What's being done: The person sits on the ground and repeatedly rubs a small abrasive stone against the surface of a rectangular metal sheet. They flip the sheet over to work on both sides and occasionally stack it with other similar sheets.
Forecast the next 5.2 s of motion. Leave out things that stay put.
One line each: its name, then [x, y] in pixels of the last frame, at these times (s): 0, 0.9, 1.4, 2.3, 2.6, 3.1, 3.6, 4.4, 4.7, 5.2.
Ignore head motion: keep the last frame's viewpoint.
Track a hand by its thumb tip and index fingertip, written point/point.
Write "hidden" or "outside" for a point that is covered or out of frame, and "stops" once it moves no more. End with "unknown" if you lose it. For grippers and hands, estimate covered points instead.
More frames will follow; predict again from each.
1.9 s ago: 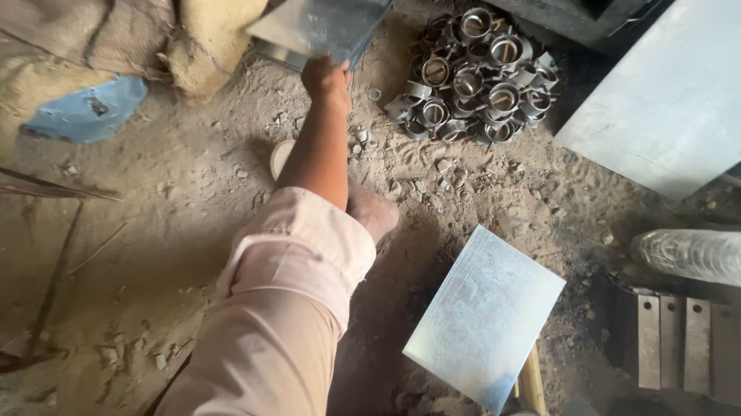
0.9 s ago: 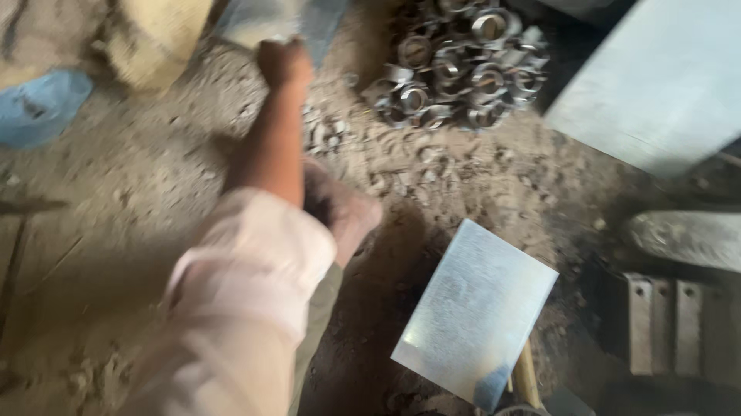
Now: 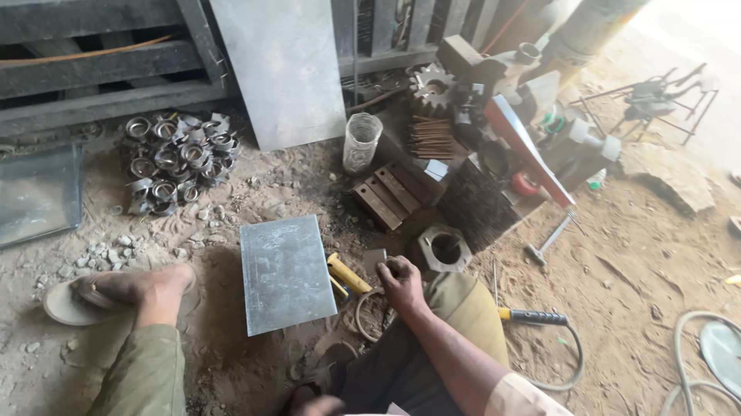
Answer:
small square metal piece: [375, 261] [365, 278] [362, 281] [358, 282] [359, 282] [360, 282] [349, 299] [349, 300] [352, 298] [365, 268]
left hand: [304, 391]/[300, 381] [313, 393]/[315, 394] [316, 392]/[321, 394] [314, 390]/[319, 390] [315, 389]/[319, 392] [265, 337]/[249, 329] [271, 326]/[254, 321] stops
right hand: [379, 265]/[385, 271] [370, 281]/[377, 281] [366, 283]/[371, 283] [364, 282]/[368, 285] [365, 282]/[369, 284] [365, 281]/[371, 285] [351, 296]/[358, 299] [353, 294]/[359, 299] [354, 294]/[359, 298] [366, 271]/[369, 274]

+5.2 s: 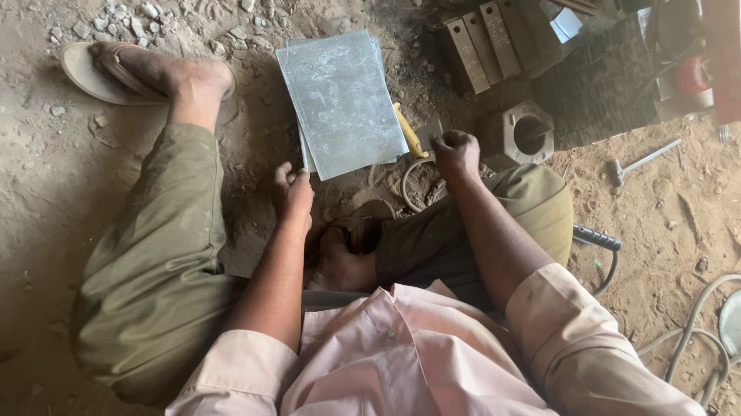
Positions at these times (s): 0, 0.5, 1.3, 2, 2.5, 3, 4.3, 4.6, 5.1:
rectangular metal sheet: [342, 104] [340, 106] [341, 105] [338, 106] [339, 102] [338, 102] [348, 127] stops
small square metal piece: [430, 135] [420, 148] [427, 137] [422, 138] [407, 149] [404, 151] hidden [327, 178] [328, 181]
ring-handled metal scriber: hidden hidden hidden hidden hidden hidden [361, 136] [343, 158] [333, 161]
left hand: [304, 170]/[294, 164] [320, 177]/[321, 179] [327, 178]/[330, 186] [301, 175]/[303, 180] [307, 164]/[297, 157] [306, 167]/[302, 160] [316, 189]/[313, 182] [313, 201]/[310, 192] [318, 201]/[315, 195]
right hand: [431, 139]/[431, 144] [427, 149]/[427, 155] [431, 138]/[429, 146] [426, 142]/[427, 143] [415, 153]/[417, 155] [411, 152]/[413, 155] [360, 150]/[358, 147] [338, 194]/[341, 158] [338, 194]/[333, 165]

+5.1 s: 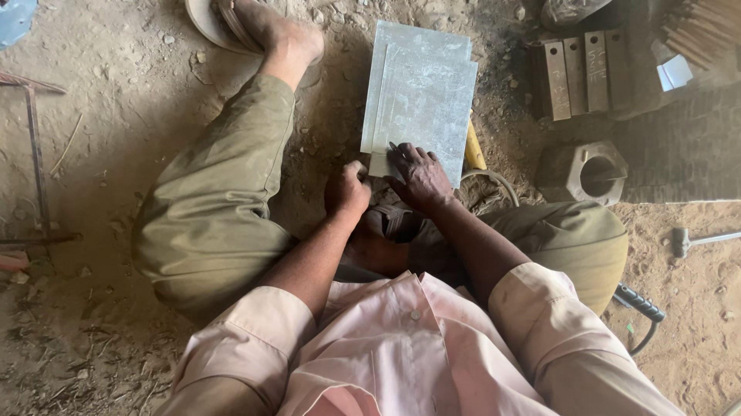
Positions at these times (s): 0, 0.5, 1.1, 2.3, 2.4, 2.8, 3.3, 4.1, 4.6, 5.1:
rectangular metal sheet: [424, 116] [424, 118] [421, 116] [411, 105] [411, 104] [414, 107] [413, 113] [423, 125] [444, 118] [419, 131]
small square metal piece: [382, 164] [384, 165] [386, 164] [370, 157] [369, 157] [377, 162] [377, 163] [384, 169] [347, 133] [379, 172]
ring-handled metal scriber: [394, 147] [395, 149] [414, 143] [359, 142] [358, 142] [398, 148] [397, 152] hidden hidden hidden
left hand: [366, 181]/[365, 175] [366, 180]/[366, 175] [372, 163]/[366, 174] [376, 157]/[373, 159] [375, 157]/[372, 159] [380, 160]/[376, 162] [380, 162]/[376, 165] [395, 174]/[385, 164] [334, 132]/[342, 131] [373, 163]/[377, 166]
right hand: [388, 180]/[391, 150] [388, 182]/[392, 151] [412, 147]/[407, 144] [375, 141]/[356, 142] [371, 141]/[355, 141] [400, 152]/[402, 135] [400, 154]/[403, 145] [406, 176]/[399, 189] [486, 155]/[483, 155] [516, 139]/[516, 139]

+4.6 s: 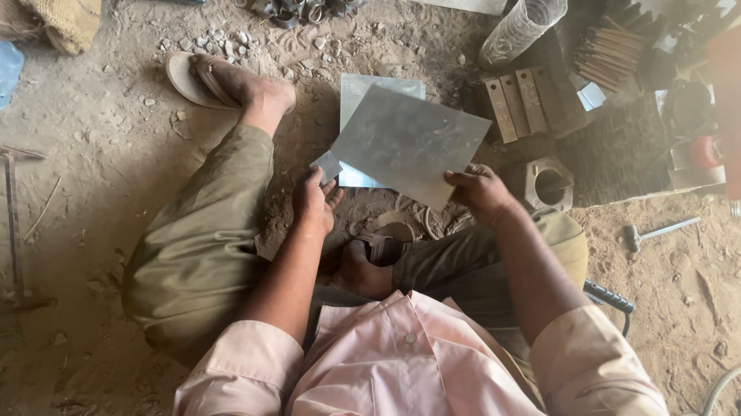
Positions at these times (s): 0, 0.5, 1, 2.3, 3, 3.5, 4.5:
rectangular metal sheet: [411, 144] [392, 160] [394, 159] [395, 153] [386, 150] stops
small square metal piece: [326, 166] [360, 200] [356, 191] [355, 187] [343, 188] [338, 186] [345, 186]
ring-handled metal scriber: hidden hidden [367, 177] [365, 172] [333, 176] [342, 176] [362, 176]
left hand: [315, 166]/[322, 166] [353, 193]/[357, 195] [343, 200]/[331, 183] [343, 205]/[329, 191] [346, 185]/[345, 185] [343, 184]/[344, 189] [348, 185]/[350, 192]
right hand: [451, 172]/[449, 173] [477, 158]/[478, 159] [365, 203]/[368, 176] [366, 181]/[365, 172] [338, 171]/[330, 172] [337, 171]/[329, 175] [357, 179]/[355, 179]

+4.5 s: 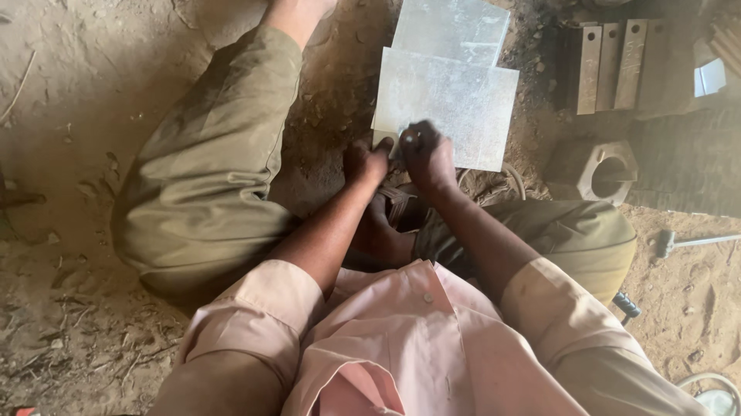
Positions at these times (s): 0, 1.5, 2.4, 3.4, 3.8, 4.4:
rectangular metal sheet: [445, 110] [488, 107] [438, 117] [440, 113] stops
small square metal piece: [384, 141] [376, 128] [396, 160] [396, 162] [396, 162] [393, 157]
left hand: [389, 141]/[388, 150] [365, 126]/[370, 132] [391, 157]/[393, 162] [368, 176]/[372, 174] [368, 176]/[373, 170] [369, 171]/[368, 154]
right hand: [404, 139]/[401, 138] [475, 147]/[475, 155] [503, 138]/[490, 138] [404, 183]/[408, 151] [403, 181]/[406, 150] [406, 166]/[410, 144]

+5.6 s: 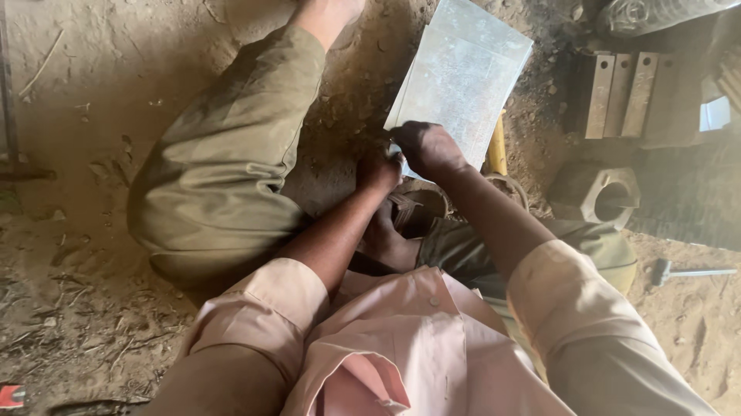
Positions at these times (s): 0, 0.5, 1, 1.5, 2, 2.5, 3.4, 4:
rectangular metal sheet: [454, 109] [450, 109] [454, 112] [454, 113] [480, 117] [483, 153] [463, 138] [462, 141]
small square metal piece: [395, 150] [400, 157] [401, 157] [402, 157] [406, 153] [393, 143] [410, 160] [398, 159]
ring-handled metal scriber: [391, 134] [424, 150] [423, 157] hidden hidden hidden [439, 140] [420, 142]
left hand: [404, 153]/[397, 158] [403, 155]/[398, 159] [405, 155]/[397, 159] [417, 165]/[385, 141] [401, 156]/[405, 161] [382, 139]/[388, 144] [392, 165]/[378, 145] [369, 172]/[373, 156]
right hand: [403, 138]/[392, 135] [428, 152]/[430, 141] [429, 156]/[429, 151] [416, 196]/[409, 196] [456, 172]/[452, 182] [541, 187]/[530, 178] [417, 177]/[429, 147] [397, 179]/[408, 152]

